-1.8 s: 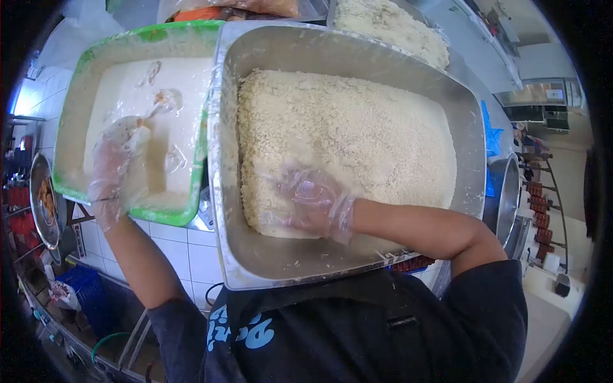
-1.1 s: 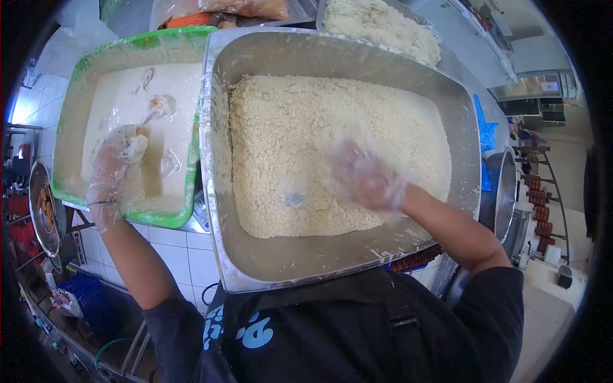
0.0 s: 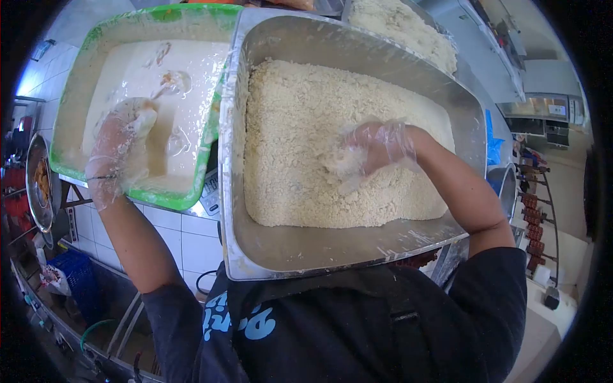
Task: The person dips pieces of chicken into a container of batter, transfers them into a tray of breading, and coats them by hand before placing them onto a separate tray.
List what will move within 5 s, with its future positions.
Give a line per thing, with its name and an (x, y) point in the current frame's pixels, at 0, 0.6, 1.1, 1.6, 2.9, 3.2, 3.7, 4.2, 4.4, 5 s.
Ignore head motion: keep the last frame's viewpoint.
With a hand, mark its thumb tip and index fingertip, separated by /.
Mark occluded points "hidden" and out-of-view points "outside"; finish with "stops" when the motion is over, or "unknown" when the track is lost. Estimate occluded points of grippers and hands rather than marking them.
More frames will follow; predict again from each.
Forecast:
breaded chicken piece: (343, 160) (320, 128) (320, 128) (320, 128) (320, 128) (318, 135) (313, 146) (309, 157) (311, 157) (318, 158)
right hand: (361, 178)/(344, 156) (385, 217)/(362, 205) (268, 199)/(260, 190) (301, 77)/(296, 63) (278, 157)/(265, 171) (318, 137)/(319, 109) (351, 127)/(323, 122) (307, 186)/(306, 143) (310, 150)/(309, 112) (337, 174)/(313, 148)

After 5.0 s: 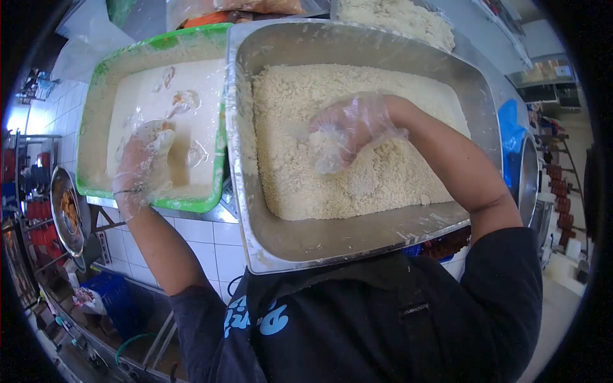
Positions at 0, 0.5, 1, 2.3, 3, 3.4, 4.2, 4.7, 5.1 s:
breaded chicken piece: (326, 151) (479, 72) (482, 5) hidden hidden hidden hidden hidden hidden
battered chicken piece: (184, 101) (184, 101) (184, 101) (177, 100) (170, 95) (175, 109) (154, 86) (176, 113) (169, 93)
left hand: (169, 138)/(166, 131) (168, 135)/(165, 129) (158, 136)/(153, 131) (166, 113)/(170, 101) (165, 86)/(160, 88) (142, 107)/(129, 105) (151, 79)/(153, 72) (178, 108)/(174, 98) (144, 84)/(145, 75)
right hand: (345, 164)/(320, 143) (486, 101)/(466, 48) outside (449, 146)/(470, 90) (456, 133)/(468, 92) (458, 135)/(470, 95) (459, 136)/(468, 99) (457, 146)/(461, 106) (461, 146)/(466, 109)

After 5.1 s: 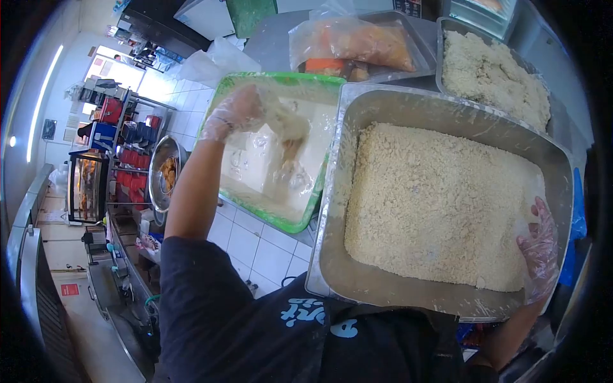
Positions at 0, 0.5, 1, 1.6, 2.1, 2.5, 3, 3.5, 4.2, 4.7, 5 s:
battered chicken piece: (285, 122) (259, 134) (215, 145) (286, 120) (424, 208) (424, 208) hidden hidden hidden (401, 200) (411, 227)
left hand: (264, 112)/(265, 104) (239, 128)/(236, 122) (202, 125)/(192, 125) (292, 113)/(287, 108) (409, 201)/(420, 176) (226, 145)/(231, 125) (253, 133)/(250, 133) (259, 137)/(256, 138) stops
right hand: (522, 239)/(538, 199) (522, 239)/(540, 200) (527, 233)/(543, 200) (541, 220)/(547, 200) (503, 220)/(516, 212) (413, 238)/(409, 244) (437, 198)/(410, 218) (367, 178)/(359, 208) (444, 231)/(442, 205) (393, 203)/(404, 165) (400, 203)/(411, 188)

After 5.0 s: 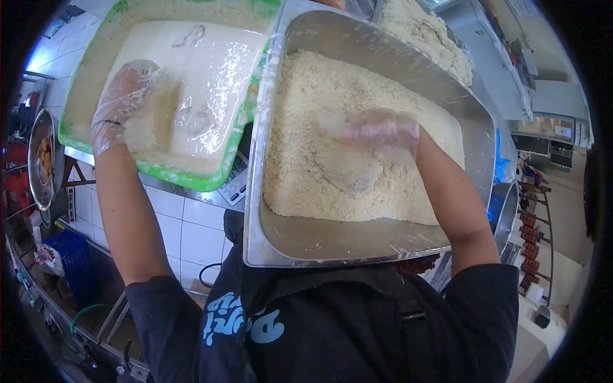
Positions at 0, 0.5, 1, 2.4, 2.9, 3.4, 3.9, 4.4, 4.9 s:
battered chicken piece: (349, 169) (347, 172) hidden hidden hidden hidden (382, 119) (363, 127) (346, 134)
left hand: (150, 79)/(141, 71) (151, 80)/(137, 68) (150, 82)/(142, 71) (160, 80)/(154, 74) (157, 90)/(155, 78) (166, 95)/(160, 86) (163, 93)/(157, 83) (163, 92)/(156, 82) (160, 88)/(155, 77)
right hand: (342, 141)/(339, 127) (369, 194)/(350, 167) (366, 188)/(348, 155) (347, 93)/(342, 71) (362, 110)/(370, 88) (353, 135)/(369, 100) (389, 147)/(392, 105) (317, 205)/(321, 195) (347, 141)/(344, 127)

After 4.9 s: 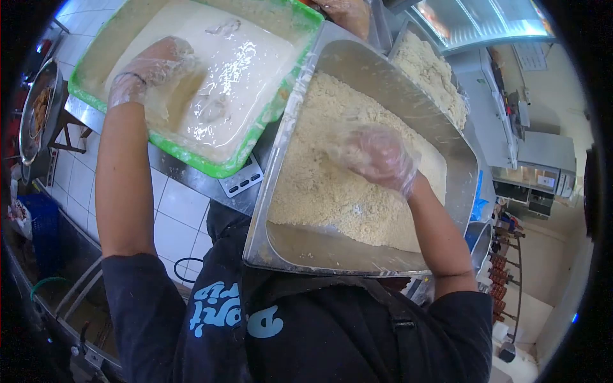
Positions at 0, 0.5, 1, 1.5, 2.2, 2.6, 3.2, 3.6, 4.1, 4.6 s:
battered chicken piece: (352, 153) hidden hidden hidden hidden hidden (438, 137) (497, 78) (465, 71) hidden
left hand: (187, 68)/(183, 56) (185, 65)/(182, 57) (192, 71)/(188, 60) (188, 68)/(189, 59) (186, 70)/(187, 57) (188, 67)/(188, 56) (189, 61)/(188, 55) (186, 57)/(183, 53) (170, 52)/(170, 53) (170, 42)/(165, 38)
right hand: (353, 160)/(351, 147) (339, 125)/(347, 99) (324, 151)/(343, 119) (283, 223)/(272, 208) (334, 113)/(351, 90) (361, 137)/(355, 134) (443, 160)/(432, 128) (505, 74)/(503, 61) (482, 62)/(484, 58) (504, 159)/(514, 146)

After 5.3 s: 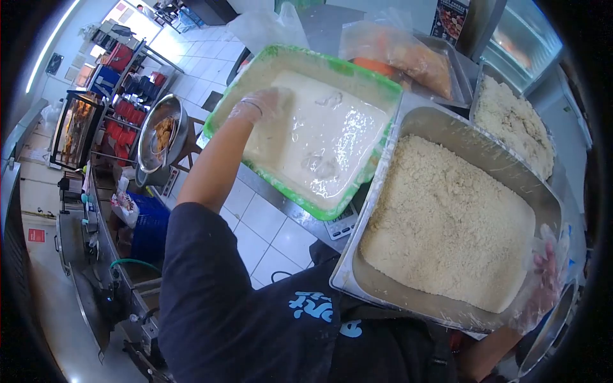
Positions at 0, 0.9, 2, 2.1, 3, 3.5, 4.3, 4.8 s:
battered chicken piece: hidden (283, 115) (299, 120) (301, 120) (293, 120) (299, 142) (301, 129) (438, 235)
left hand: (280, 108)/(280, 101) (272, 100)/(278, 96) (296, 117)/(299, 104) (300, 120)/(302, 107) (299, 115)/(298, 105) (293, 133)/(289, 130) (317, 163)/(321, 134) (375, 189)/(390, 162)
right hand: (540, 249)/(555, 228) (545, 232)/(556, 214) (534, 235)/(531, 221) (530, 235)/(527, 221) (520, 235)/(524, 215) (524, 244)/(531, 227) (524, 261)/(522, 248) (467, 280)/(466, 280)

